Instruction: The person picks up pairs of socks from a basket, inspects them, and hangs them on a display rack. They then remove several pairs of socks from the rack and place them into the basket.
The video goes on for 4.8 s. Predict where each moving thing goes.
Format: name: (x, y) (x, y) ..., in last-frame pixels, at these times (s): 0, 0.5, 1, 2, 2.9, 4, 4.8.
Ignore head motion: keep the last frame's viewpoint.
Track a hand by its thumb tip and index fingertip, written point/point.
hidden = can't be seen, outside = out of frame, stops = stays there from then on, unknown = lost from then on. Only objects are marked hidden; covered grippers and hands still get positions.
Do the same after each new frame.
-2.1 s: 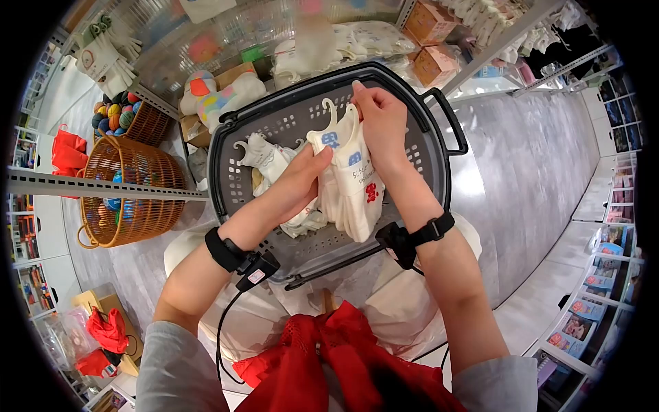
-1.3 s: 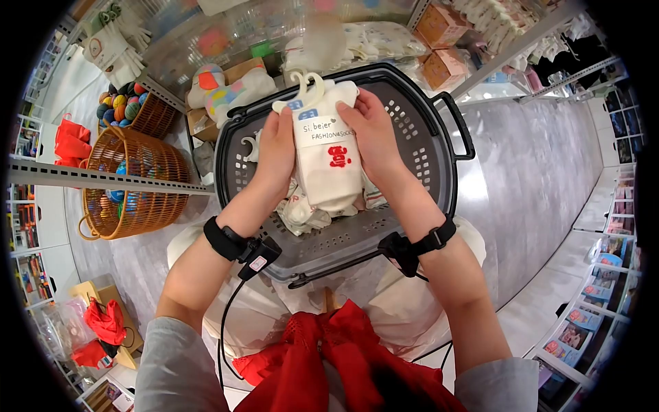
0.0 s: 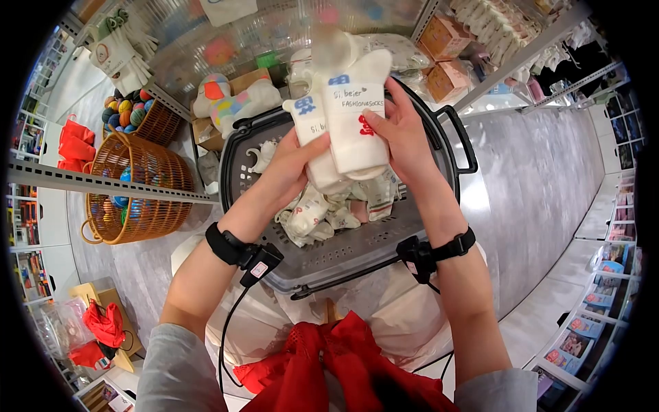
white sock pack with blue label and small red motif: (314, 139) (307, 146) (288, 133) (271, 259) hidden hidden hidden
white sock pack with blue label and red character: (356, 115) (344, 125) (326, 121) (356, 295) hidden hidden hidden
left hand: (324, 130)/(330, 120) (310, 118)/(317, 115) (302, 118)/(307, 114) (305, 324)/(297, 239) unknown
right hand: (366, 112)/(378, 79) (353, 123)/(352, 107) (330, 139)/(330, 127) (362, 301)/(355, 254) unknown

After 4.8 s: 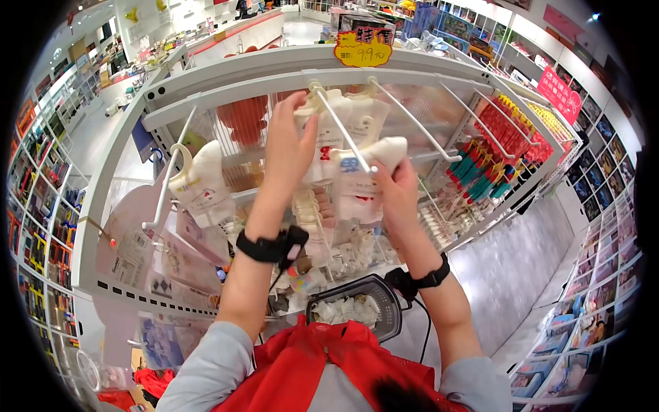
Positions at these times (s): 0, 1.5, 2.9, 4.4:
white sock pack with blue label and small red motif: (364, 180) (347, 157) hidden hidden
left hand: (313, 117)/(304, 99) (328, 173)/(335, 149) (335, 308)/(336, 303) (327, 311)/(326, 309)
right hand: (373, 163)/(376, 149) (366, 154)/(372, 142) (375, 304)/(370, 305) (390, 300)/(386, 301)

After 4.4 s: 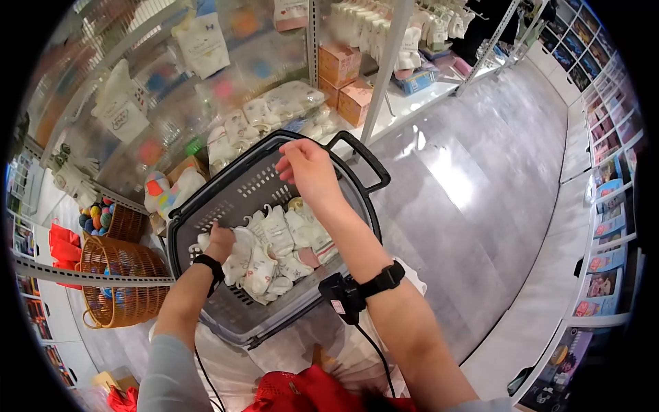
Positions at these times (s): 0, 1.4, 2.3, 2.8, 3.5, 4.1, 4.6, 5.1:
white striped sock pack with blue cloud: (237, 252) (214, 205) (202, 209) (196, 211) (198, 211) (200, 192) (210, 196) (206, 193)
left hand: (225, 243)/(225, 240) (195, 206)/(209, 200) (203, 213)/(219, 205) (165, 203)/(189, 194) (187, 208)/(197, 198) (202, 229)/(202, 202) (216, 239)/(215, 208) (199, 219)/(203, 203)
right hand: (287, 145)/(282, 155) (215, 201)/(218, 201) (213, 231)/(206, 210) (206, 225)/(207, 217) (225, 245)/(203, 242) (229, 207)/(229, 204) (234, 202)/(234, 197) (230, 203)/(228, 205)

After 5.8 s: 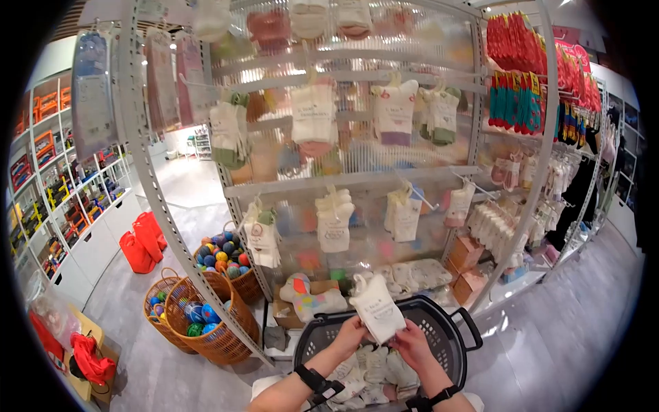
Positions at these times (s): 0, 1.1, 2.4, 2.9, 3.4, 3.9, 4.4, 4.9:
white striped sock pack with blue cloud: (378, 308) (389, 318) (399, 314) (394, 313) (394, 317) (398, 316) (371, 284) (340, 232)
left hand: (372, 326)/(377, 315) (375, 321)/(379, 316) (379, 327)/(386, 327) (386, 330)/(392, 321) (379, 330)/(389, 321) (385, 331)/(389, 322) (361, 306)/(353, 290) (367, 325)/(367, 311)
right hand: (398, 332)/(395, 320) (411, 316)/(406, 319) (424, 314)/(417, 314) (407, 322)/(405, 317) (413, 316)/(401, 309) (401, 324)/(408, 310) (373, 271)/(372, 268) (338, 224)/(344, 218)

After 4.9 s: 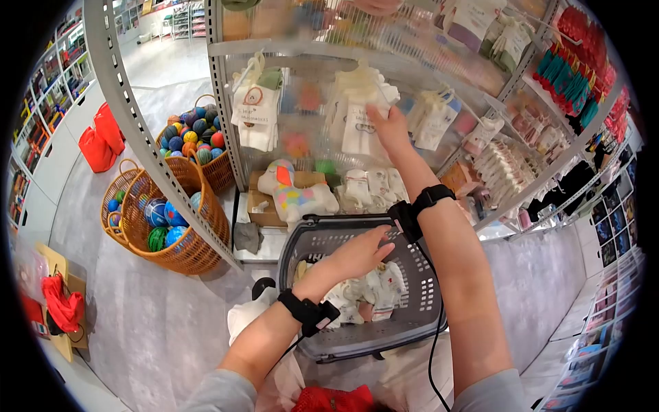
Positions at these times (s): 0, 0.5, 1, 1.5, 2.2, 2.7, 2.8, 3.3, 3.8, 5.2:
white sock pack with flower and loop pattern: hidden (321, 282) (321, 282) (347, 277) (421, 228) (394, 213) (399, 211) (395, 218) (392, 223) (391, 222)
left hand: (390, 248)/(386, 227) (349, 266)/(345, 251) (332, 273)/(340, 257) (362, 268)/(354, 262) (399, 257)/(412, 248) (397, 234)/(395, 223) (393, 223)/(398, 217) (386, 214)/(396, 210) (388, 217)/(390, 214) (413, 243)/(406, 224)
right hand: (368, 107)/(373, 102) (419, 246)/(423, 237) (449, 266)/(452, 259) (450, 259)/(456, 251) (426, 237)/(421, 229) (399, 257)/(411, 232) (398, 259)/(408, 235) (409, 242)/(406, 235) (405, 250)/(407, 232) (408, 256)/(416, 235)

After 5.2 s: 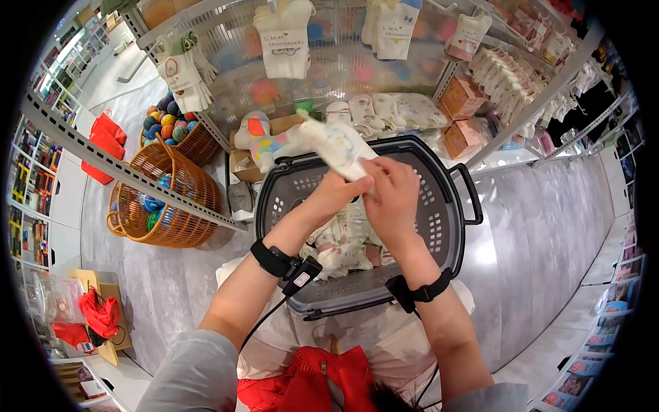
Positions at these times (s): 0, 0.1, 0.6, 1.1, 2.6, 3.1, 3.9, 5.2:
white sock pack with flower and loop pattern: (343, 150) (339, 154) (346, 155) (368, 158) (370, 167) (361, 176) (356, 179) (360, 149)
left hand: (367, 172)/(365, 149) (354, 160)/(365, 153) (358, 179)/(367, 157) (356, 155)/(364, 150) (351, 158)/(355, 147) (350, 168)/(349, 159) (342, 163)/(348, 160) (332, 145)/(333, 131)
right hand: (370, 190)/(370, 161) (363, 200)/(355, 166) (373, 182)/(376, 167) (382, 163)/(376, 158) (397, 160)/(380, 151) (369, 176)/(373, 162) (350, 197)/(360, 171) (408, 164)/(380, 151)

